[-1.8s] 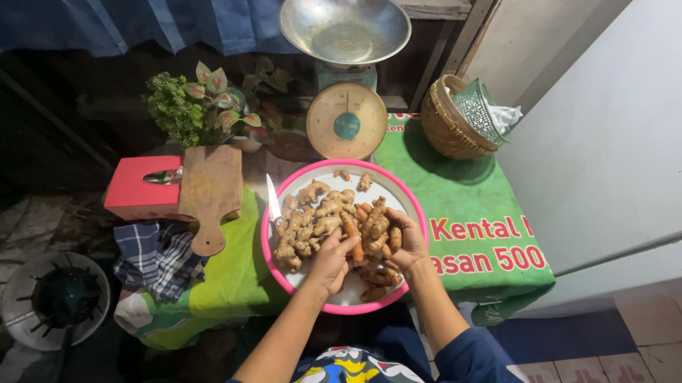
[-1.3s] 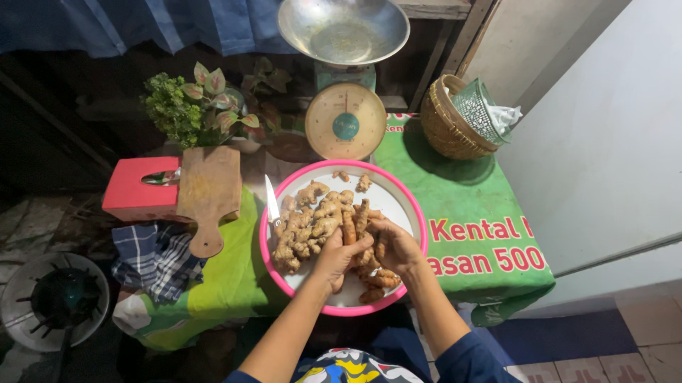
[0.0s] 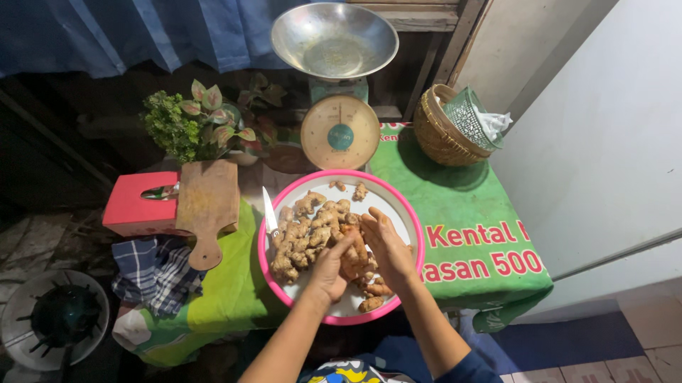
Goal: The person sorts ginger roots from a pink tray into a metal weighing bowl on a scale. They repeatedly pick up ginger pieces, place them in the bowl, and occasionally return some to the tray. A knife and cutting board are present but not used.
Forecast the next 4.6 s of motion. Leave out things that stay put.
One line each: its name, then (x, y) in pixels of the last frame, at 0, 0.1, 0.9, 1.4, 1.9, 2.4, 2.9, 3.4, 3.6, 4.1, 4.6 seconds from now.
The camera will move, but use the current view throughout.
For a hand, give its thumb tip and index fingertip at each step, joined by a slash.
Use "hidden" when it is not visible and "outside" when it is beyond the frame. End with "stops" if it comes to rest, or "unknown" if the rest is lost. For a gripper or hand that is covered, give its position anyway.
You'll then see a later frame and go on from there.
bunch of orange-brown ginger roots: (355, 253) (354, 252) (355, 254) (361, 246) (364, 245) (366, 246) (370, 245) (368, 239) (369, 238) (373, 230) (370, 236)
large pale knobby ginger cluster: (309, 235) (309, 235) (309, 235) (309, 235) (323, 226) (327, 229) (329, 229) stops
left hand: (351, 235)/(358, 236) (348, 234)/(354, 233) (346, 232)/(353, 227) (353, 230)/(348, 226) (324, 245)/(299, 218) (326, 256)/(305, 225) (344, 258)/(328, 238) (336, 275)/(334, 237) (338, 275)/(332, 237) (319, 244)/(303, 228) (316, 244)/(305, 233)
right hand: (384, 219)/(370, 208) (372, 226)/(368, 212) (365, 232)/(362, 219) (358, 239)/(362, 221) (363, 236)/(356, 215) (367, 240)/(363, 219) (372, 240)/(368, 223) (356, 250)/(365, 224) (359, 249)/(363, 224) (389, 213)/(375, 203) (367, 224)/(362, 219)

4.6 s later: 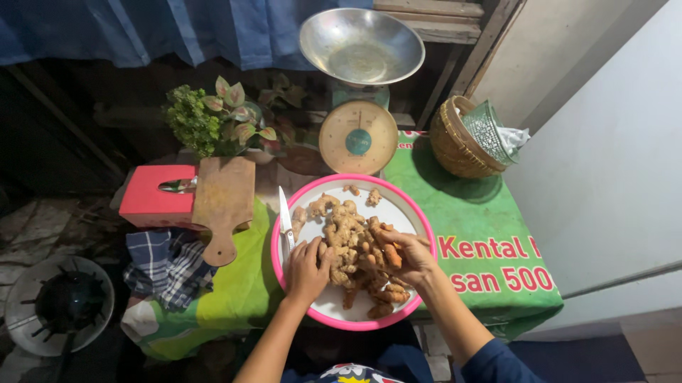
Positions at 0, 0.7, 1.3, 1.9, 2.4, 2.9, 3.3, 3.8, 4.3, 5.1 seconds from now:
bunch of orange-brown ginger roots: (386, 247) (385, 222) (393, 188) (387, 49) (356, 56) (352, 66) stops
left hand: (330, 251)/(319, 239) (318, 224)/(316, 223) (294, 239)/(284, 226) (302, 250)/(299, 234) (303, 245)/(298, 234) (304, 249)/(299, 236) (302, 247)/(298, 236) (299, 249)/(298, 236) (303, 251)/(295, 237) (309, 248)/(299, 243)
right hand: (383, 234)/(377, 229) (382, 210)/(374, 205) (398, 183)/(382, 169) (377, 65)/(381, 38) (354, 70)/(360, 49) (347, 76)/(359, 60) (356, 74)/(368, 59) (402, 108)/(407, 89) (372, 249)/(368, 226) (327, 256)/(334, 232)

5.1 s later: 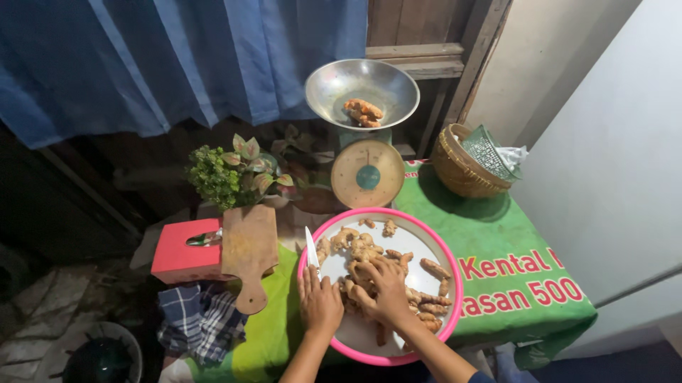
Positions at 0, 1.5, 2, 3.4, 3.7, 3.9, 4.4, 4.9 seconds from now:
long orange ginger piece: (434, 269) hidden hidden (359, 125) (355, 121) (354, 119) (347, 116) (347, 116)
large pale knobby ginger cluster: (363, 266) (371, 274) (375, 271) stops
left hand: (337, 283)/(326, 279) (387, 303)/(359, 266) (389, 306)/(359, 266) stops
right hand: (357, 288)/(361, 264) (422, 276)/(418, 257) (407, 264)/(404, 251) (368, 103)/(372, 99) (353, 123)/(371, 106) (348, 117)/(364, 102) (378, 114)/(378, 107) (425, 290)/(424, 274)

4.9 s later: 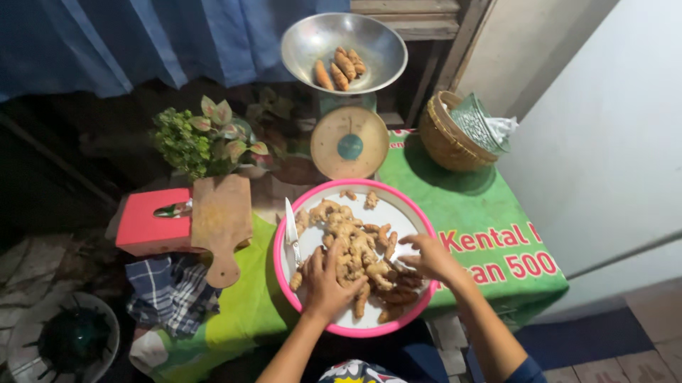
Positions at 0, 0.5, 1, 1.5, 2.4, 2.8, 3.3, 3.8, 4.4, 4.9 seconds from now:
handful of small ginger pieces: (385, 238) (390, 242) (393, 234) (387, 235) (368, 247) (383, 209) (348, 60) (339, 63) (346, 64) (346, 64)
large pale knobby ginger cluster: (352, 247) (352, 248) (354, 246) (355, 244) (352, 228) stops
left hand: (364, 281)/(336, 238) (358, 271)/(327, 239) (366, 286)/(364, 258) (368, 279)/(355, 255) (343, 243)/(344, 238) (365, 243)/(356, 227) (377, 261)/(362, 238) (376, 259)/(362, 235) stops
right hand: (401, 260)/(401, 245) (390, 248)/(393, 230) (387, 240)/(397, 222) (384, 246)/(389, 229) (375, 255)/(366, 237) (379, 222)/(379, 199) (341, 77)/(352, 65) (336, 78)/(342, 74) (363, 75)/(370, 76) (386, 227)/(382, 213)

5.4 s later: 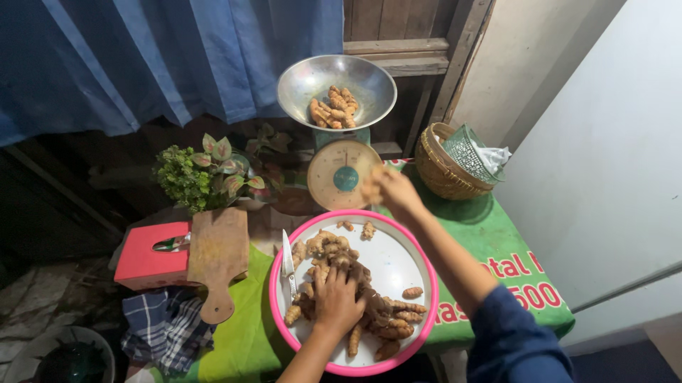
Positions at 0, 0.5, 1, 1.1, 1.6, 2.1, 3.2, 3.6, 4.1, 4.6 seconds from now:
metal weighing bowl: (337, 93) (337, 93) (337, 93) (337, 93) (337, 93) (337, 93) (333, 164) (346, 280) (352, 297) (341, 303)
bunch of orange-brown ginger roots: (338, 109) (338, 109) (338, 109) (338, 109) (338, 109) (338, 109) (344, 181) (358, 296) (348, 324) (333, 324)
long orange ginger piece: (317, 113) (317, 113) (317, 113) (317, 113) (317, 113) (317, 113) (324, 193) (339, 310) (341, 332) (330, 332)
handful of small ginger pieces: (339, 106) (339, 106) (339, 106) (339, 106) (339, 106) (339, 106) (351, 186) (370, 302) hidden hidden
left hand: (368, 297)/(355, 269) (370, 292)/(354, 267) (340, 250)/(328, 228) (333, 248)/(318, 223) (344, 257)/(327, 229) (355, 270)/(338, 251) (287, 242)/(301, 232) (315, 322)/(319, 310) (323, 344)/(326, 330) (316, 347)/(316, 331)
right hand: (378, 174)/(371, 174) (359, 118)/(362, 118) (349, 214)/(354, 194) (352, 244)/(361, 214) (352, 254)/(353, 235) (358, 153)/(355, 158) (399, 190)/(393, 189) (416, 301)/(407, 287) (358, 355)/(345, 281) (349, 345)/(335, 295)

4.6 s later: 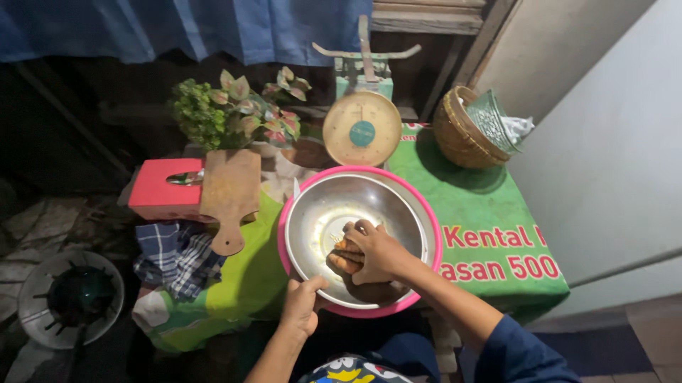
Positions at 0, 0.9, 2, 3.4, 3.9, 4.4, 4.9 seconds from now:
metal weighing bowl: (355, 239) (352, 235) (338, 226) (371, 214) (509, 205) (519, 226) (518, 226)
bunch of orange-brown ginger roots: (347, 255) (373, 213) (436, 190) (443, 197) stops
left hand: (324, 281)/(325, 267) (322, 274)/(326, 265) (310, 264)/(311, 256) (309, 244)/(312, 228) (350, 277)/(347, 249) stops
right hand: (357, 280)/(347, 235) (367, 232)/(363, 207) (428, 199)/(442, 182) (427, 229)/(421, 222) (526, 242)/(532, 242) (530, 256)/(538, 252) (506, 257)/(497, 259)

